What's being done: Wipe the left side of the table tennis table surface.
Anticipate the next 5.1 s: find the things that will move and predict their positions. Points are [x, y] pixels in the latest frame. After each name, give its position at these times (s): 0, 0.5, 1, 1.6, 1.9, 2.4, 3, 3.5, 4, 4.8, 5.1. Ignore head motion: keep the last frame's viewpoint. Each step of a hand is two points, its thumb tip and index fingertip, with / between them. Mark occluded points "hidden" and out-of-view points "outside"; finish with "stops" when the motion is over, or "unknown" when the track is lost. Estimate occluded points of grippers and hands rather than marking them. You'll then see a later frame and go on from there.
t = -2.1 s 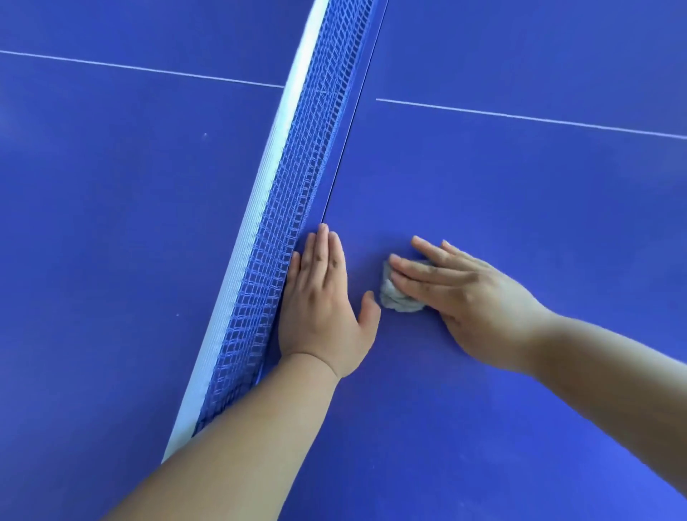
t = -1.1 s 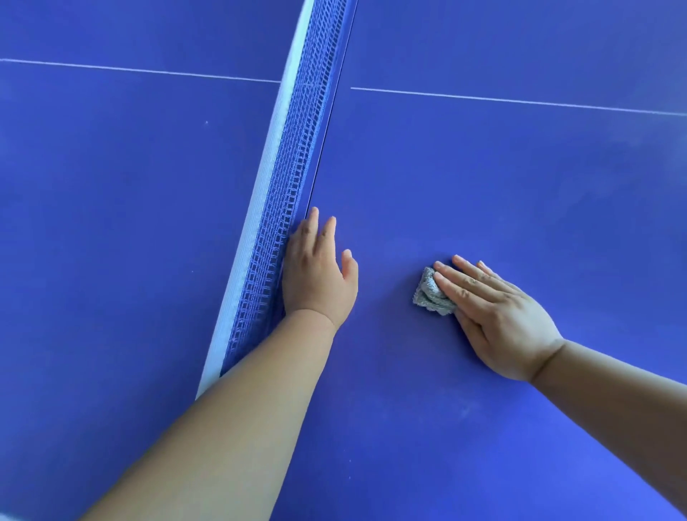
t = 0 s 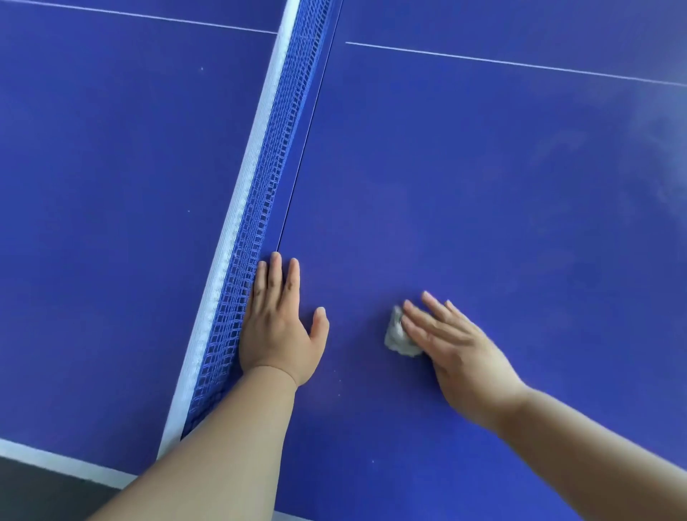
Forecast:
grey cleaning cloth: [405, 332] [373, 288] [333, 223] [306, 271] [311, 315] [315, 370] [376, 439] [341, 520] [289, 505] [249, 462] outside
left hand: [317, 306]/[288, 258] [317, 306]/[288, 257] [317, 307]/[287, 260] [294, 368]/[253, 323] [291, 384]/[242, 338] [292, 387]/[245, 338] [296, 496]/[257, 436] outside/[256, 501] outside/[257, 501] outside outside
right hand: [448, 351]/[408, 315] [403, 309]/[371, 274] [367, 242]/[335, 211] [349, 288]/[305, 255] [351, 322]/[307, 293] [363, 374]/[301, 363] [432, 440]/[362, 418] outside [315, 519]/[288, 502] [267, 472]/[242, 444] outside

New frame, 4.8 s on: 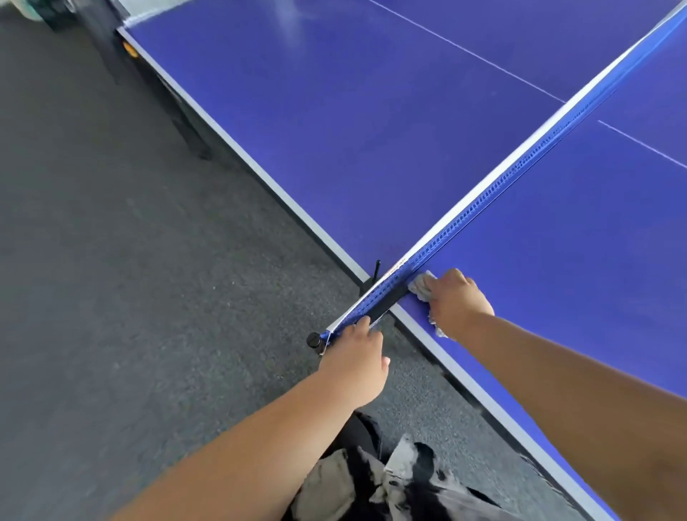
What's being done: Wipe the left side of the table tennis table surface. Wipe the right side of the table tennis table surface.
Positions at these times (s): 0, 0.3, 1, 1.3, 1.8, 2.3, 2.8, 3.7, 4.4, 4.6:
grey cleaning cloth: [424, 290] [405, 371] [436, 236] [362, 198] [237, 147] [302, 142] [357, 139] [426, 181] [501, 145] [522, 133]
left hand: [386, 358]/[373, 344] [392, 368]/[379, 350] [394, 231]/[383, 211] [327, 199]/[325, 183] [196, 134]/[212, 130] [265, 126]/[278, 122] [325, 105]/[333, 107] [392, 118]/[404, 119] [442, 117]/[451, 97] [462, 106]/[469, 87]
right hand: [435, 299]/[424, 279] [426, 379]/[404, 361] [447, 240]/[436, 214] [355, 203]/[362, 180] [219, 140]/[239, 130] [309, 135]/[300, 128] [373, 125]/[364, 128] [405, 178]/[419, 178] [486, 139]/[522, 140] [503, 127]/[541, 126]

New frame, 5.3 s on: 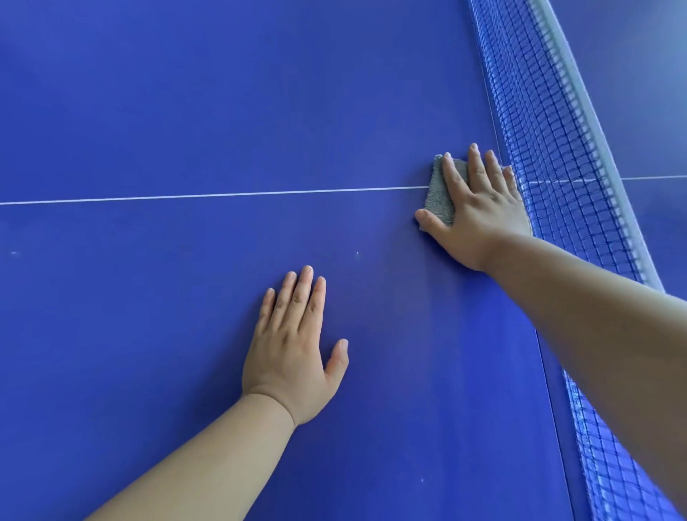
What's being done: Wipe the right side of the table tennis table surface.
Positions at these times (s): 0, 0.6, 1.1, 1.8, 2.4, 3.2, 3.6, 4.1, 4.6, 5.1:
grey cleaning cloth: [455, 190] [440, 214] [403, 287] [426, 229] [460, 289] [433, 358] [495, 306] [495, 490] [496, 487] outside
left hand: [336, 339]/[315, 281] [338, 338]/[317, 280] [339, 337]/[316, 279] [338, 337]/[313, 279] [340, 338]/[313, 278] [339, 337]/[313, 277] [337, 335]/[311, 277] [339, 336]/[314, 280] outside/[332, 509] outside
right hand: [420, 211]/[449, 156] [407, 247]/[415, 183] [387, 336]/[368, 269] [402, 267]/[394, 208] [431, 328]/[429, 261] [404, 393]/[401, 330] [457, 332]/[476, 267] outside/[456, 450] outside/[463, 449] outside/[467, 495]

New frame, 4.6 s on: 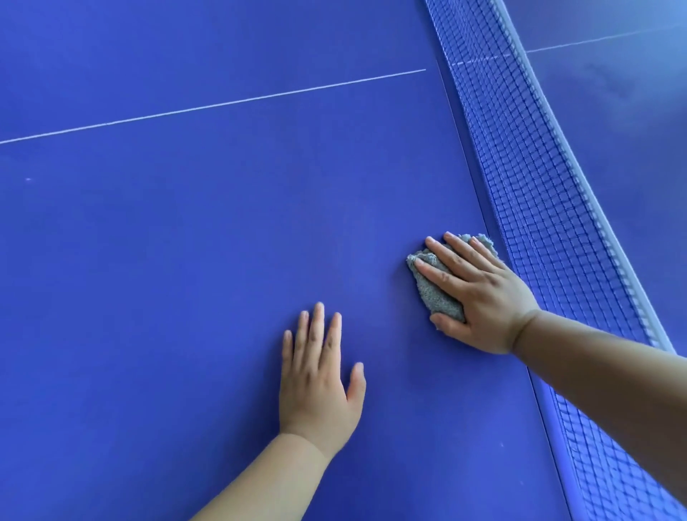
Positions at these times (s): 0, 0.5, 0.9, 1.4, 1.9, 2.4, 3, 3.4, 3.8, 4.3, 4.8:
grey cleaning cloth: [447, 275] [455, 311] [463, 344] [489, 408] [522, 477] [515, 470] [490, 490] outside outside [384, 461] [404, 358]
left hand: [352, 365]/[331, 318] [356, 383]/[327, 331] [356, 382]/[328, 329] [357, 383]/[327, 330] [355, 381]/[327, 332] [355, 397]/[327, 350] [345, 491]/[320, 430] [342, 492]/[320, 432] [336, 495]/[320, 433] [336, 497]/[320, 435] [350, 497]/[321, 432]
right hand: [432, 311]/[421, 256] [428, 341]/[426, 283] [442, 383]/[430, 318] [474, 458]/[453, 390] [490, 519]/[493, 434] [471, 491]/[497, 428] [443, 505]/[496, 449] outside outside [367, 497]/[363, 435] [373, 388]/[381, 334]

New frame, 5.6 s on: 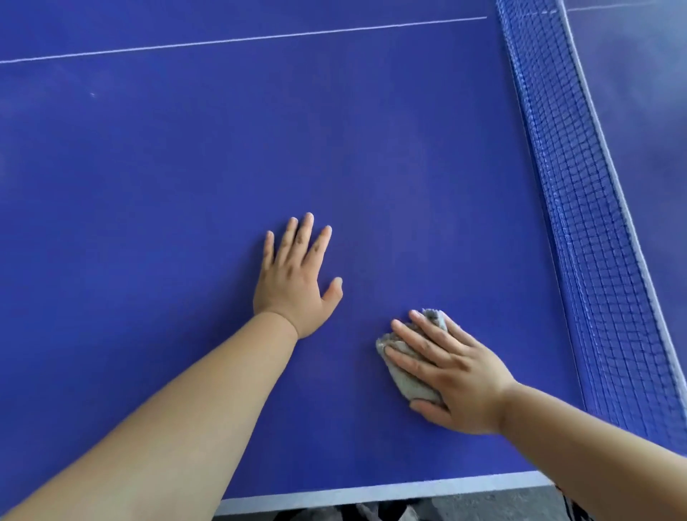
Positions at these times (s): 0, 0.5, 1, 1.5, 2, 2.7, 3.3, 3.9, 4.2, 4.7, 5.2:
grey cleaning cloth: [414, 353] [387, 279] [404, 200] [420, 134] [418, 132] [388, 164] [391, 85] [371, 48] [346, 107] [301, 98] [286, 103]
left hand: [334, 278]/[320, 228] [333, 278]/[318, 230] [333, 281]/[318, 232] [333, 284]/[318, 233] [306, 165]/[284, 131] [308, 164]/[284, 125] [308, 163]/[285, 124] [308, 164]/[285, 126] [307, 162]/[284, 125] [307, 161]/[265, 124] [304, 163]/[256, 132]
right hand: [413, 399]/[389, 344] [381, 307]/[373, 262] [382, 227]/[390, 180] [393, 152]/[418, 113] [392, 150]/[415, 110] [374, 190]/[373, 145] [367, 106]/[378, 64] [345, 64]/[363, 23] [338, 135]/[327, 97] [298, 123]/[280, 93] [288, 126]/[267, 101]

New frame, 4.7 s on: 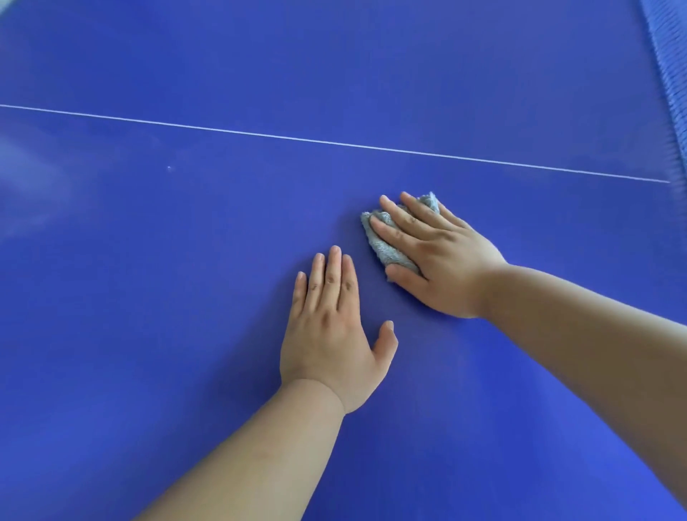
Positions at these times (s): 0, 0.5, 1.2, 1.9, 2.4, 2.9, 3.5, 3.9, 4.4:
grey cleaning cloth: [398, 234] [377, 236] [442, 375] [375, 257] [396, 310] [404, 446] outside outside outside
left hand: [385, 320]/[343, 253] [381, 319]/[329, 259] [353, 348]/[327, 293] [319, 395]/[299, 329] [320, 399]/[299, 328] [320, 400]/[299, 329] [314, 421]/[300, 354] outside outside
right hand: [386, 266]/[373, 218] [372, 267]/[353, 224] [432, 419]/[413, 354] [345, 295]/[344, 237] [373, 352]/[369, 282] [386, 508]/[372, 412] outside/[365, 513] outside outside

